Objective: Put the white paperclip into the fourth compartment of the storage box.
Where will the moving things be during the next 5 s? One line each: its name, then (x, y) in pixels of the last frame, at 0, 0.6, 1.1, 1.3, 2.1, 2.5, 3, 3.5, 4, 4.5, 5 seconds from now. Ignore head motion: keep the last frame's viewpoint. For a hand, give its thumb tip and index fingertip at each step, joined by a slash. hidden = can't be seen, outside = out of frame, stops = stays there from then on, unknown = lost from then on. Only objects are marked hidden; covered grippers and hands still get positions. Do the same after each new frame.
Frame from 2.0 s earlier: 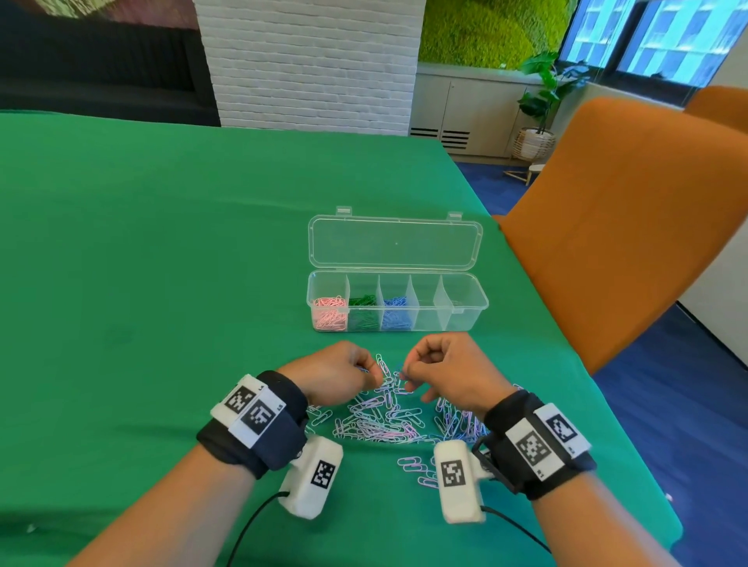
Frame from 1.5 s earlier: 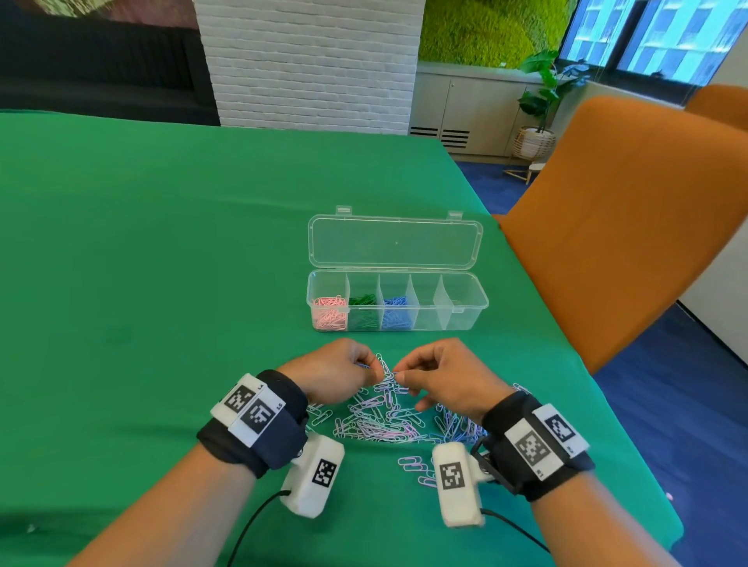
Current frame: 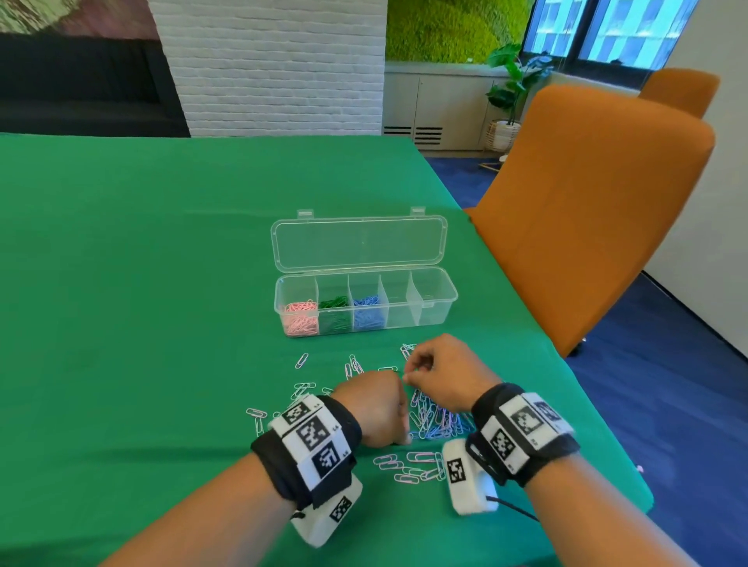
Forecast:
bunch of blue paperclips: hidden (323, 361) (318, 374) (331, 372) (360, 377) (375, 379) hidden hidden hidden (409, 381) hidden
left hand: (407, 436)/(402, 434) (336, 353)/(328, 354) (343, 359)/(334, 361) (354, 357)/(347, 362) (402, 381)/(374, 378) (395, 337)/(391, 365) (423, 412)/(429, 419) (429, 422)/(423, 412) (416, 377)/(411, 381) (420, 364)/(419, 364) (466, 423)/(465, 418)
right hand: (405, 377)/(407, 383) (366, 315)/(367, 314) (363, 314)/(372, 329) (355, 368)/(357, 367) (390, 345)/(389, 344) (404, 342)/(405, 347) (431, 432)/(437, 428) (438, 414)/(443, 421) (435, 383)/(438, 389) (472, 374)/(474, 380) (495, 419)/(502, 425)

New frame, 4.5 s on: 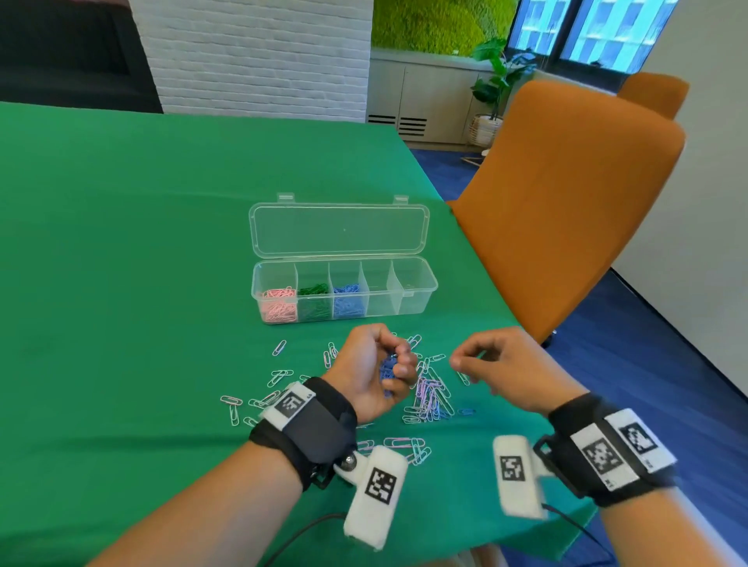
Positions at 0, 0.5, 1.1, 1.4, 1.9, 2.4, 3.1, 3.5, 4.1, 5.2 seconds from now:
bunch of blue paperclips: (388, 368) hidden hidden hidden hidden hidden (372, 384) hidden hidden hidden
left hand: (399, 351)/(398, 352) (443, 409)/(442, 404) (430, 416)/(425, 402) (429, 414)/(421, 393) (391, 380)/(395, 387) (395, 345)/(401, 363) (377, 349)/(409, 357) (404, 325)/(385, 349) (375, 368)/(376, 377) (382, 346)/(376, 357)
right hand: (450, 362)/(452, 368) (471, 405)/(477, 411) (442, 417)/(446, 416) (450, 408)/(448, 410) (423, 418)/(427, 406) (440, 403)/(445, 401) (425, 332)/(428, 339) (406, 362)/(407, 366) (398, 380)/(393, 375) (411, 390)/(413, 392)

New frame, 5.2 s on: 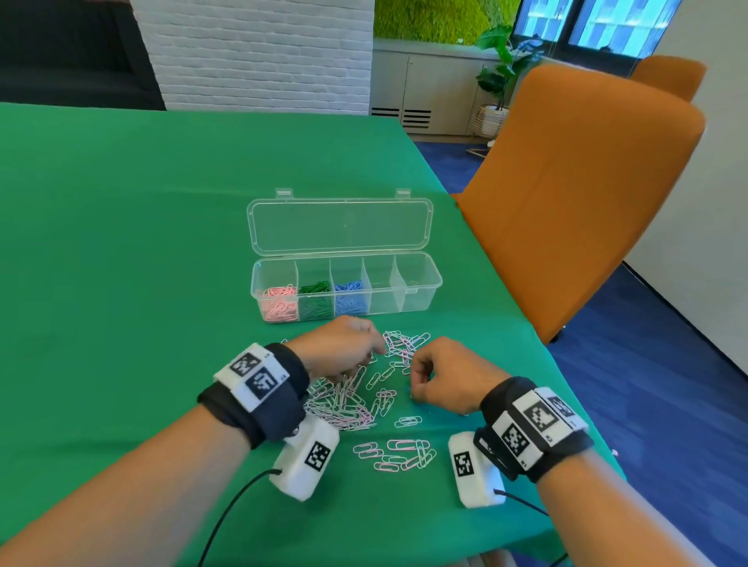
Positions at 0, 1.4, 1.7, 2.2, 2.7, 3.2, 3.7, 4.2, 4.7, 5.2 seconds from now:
pile of lilac and white paperclips: (348, 403) (348, 403) (348, 403) (348, 403) (324, 398) (315, 404) (305, 401) stops
left hand: (384, 345)/(378, 357) (335, 203)/(354, 227) (328, 204)/(353, 230) (325, 270)/(322, 278) (300, 368)/(300, 375) (306, 407)/(296, 419) (329, 477)/(301, 466) (313, 386)/(311, 386) (301, 397)/(299, 401) (327, 389)/(333, 382)
right hand: (415, 390)/(417, 392) (406, 288)/(409, 307) (419, 282)/(423, 302) (496, 303)/(498, 320) (363, 357)/(374, 375) (371, 445)/(392, 435) (355, 446)/(366, 448) (358, 390)/(359, 396) (344, 401)/(348, 405) (355, 378)/(359, 377)

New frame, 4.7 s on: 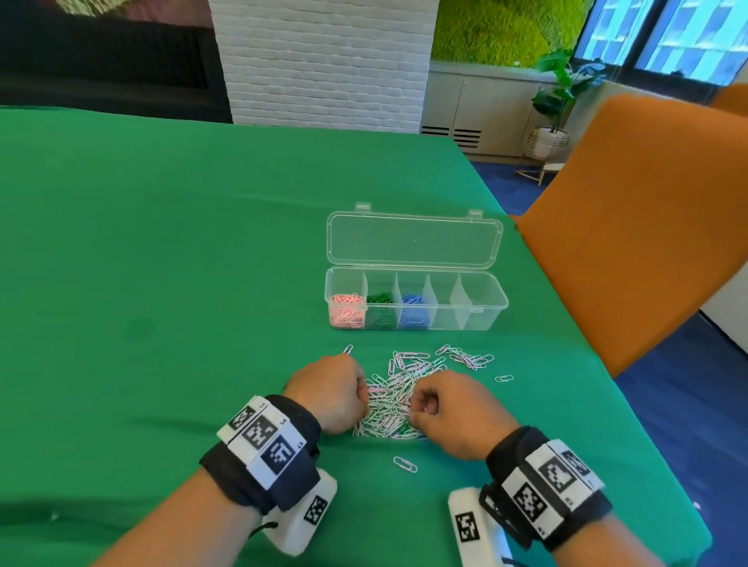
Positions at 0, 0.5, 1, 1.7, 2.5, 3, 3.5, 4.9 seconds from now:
left hand: (367, 403)/(366, 407) (393, 398)/(400, 392) (397, 380)/(409, 378) (395, 423)/(371, 412) (370, 388)/(357, 388) (370, 345)/(360, 369) (374, 358)/(355, 370) (348, 338)/(336, 356)
right hand: (409, 412)/(415, 417) (423, 391)/(427, 390) (408, 388)/(414, 385) (455, 391)/(460, 392) (392, 397)/(392, 402) (398, 399)/(407, 409) (382, 407)/(394, 400) (378, 418)/(382, 420)

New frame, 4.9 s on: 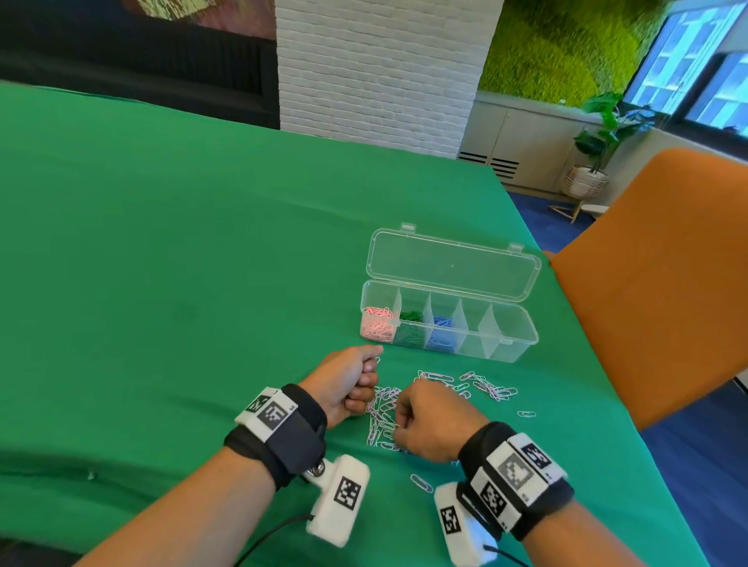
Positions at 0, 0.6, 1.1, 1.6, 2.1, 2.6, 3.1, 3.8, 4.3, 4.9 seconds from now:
bunch of white paperclips: hidden (377, 389) (343, 375) (349, 382) hidden hidden hidden hidden (376, 367) hidden
left hand: (379, 350)/(367, 366) (390, 349)/(397, 376) (362, 344)/(348, 358) (371, 348)/(360, 361) (335, 326)/(318, 343) (341, 326)/(327, 343) (369, 359)/(355, 374) (368, 404)/(355, 407) (391, 342)/(395, 345) (403, 367)/(395, 382)
right hand: (398, 433)/(403, 435) (389, 386)/(399, 392) (388, 425)/(381, 411) (401, 415)/(409, 415) (370, 367)/(389, 369) (373, 392)/(381, 388) (373, 402)/(389, 389) (400, 386)/(406, 387) (379, 341)/(381, 337) (411, 399)/(425, 398)

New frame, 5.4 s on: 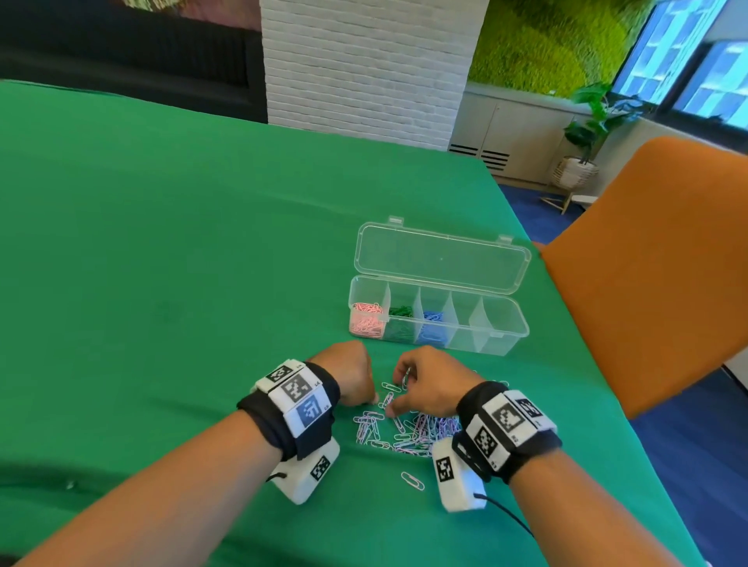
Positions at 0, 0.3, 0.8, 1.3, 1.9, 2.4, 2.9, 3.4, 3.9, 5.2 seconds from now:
bunch of white paperclips: hidden hidden hidden (351, 387) hidden hidden hidden hidden hidden (385, 409)
left hand: (378, 398)/(362, 390) (394, 394)/(367, 389) (375, 362)/(359, 374) (373, 360)/(373, 364) (372, 419)/(366, 415) (345, 416)/(346, 415) (344, 418)/(339, 422) (359, 397)/(343, 394) (362, 403)/(349, 413) (406, 382)/(409, 393)
right hand: (380, 413)/(394, 386) (387, 410)/(401, 389) (395, 398)/(398, 401) (372, 357)/(379, 359) (400, 419)/(403, 423) (379, 413)/(356, 419) (388, 422)/(389, 434) (393, 430)/(389, 433) (393, 429)/(381, 426) (407, 332)/(418, 363)

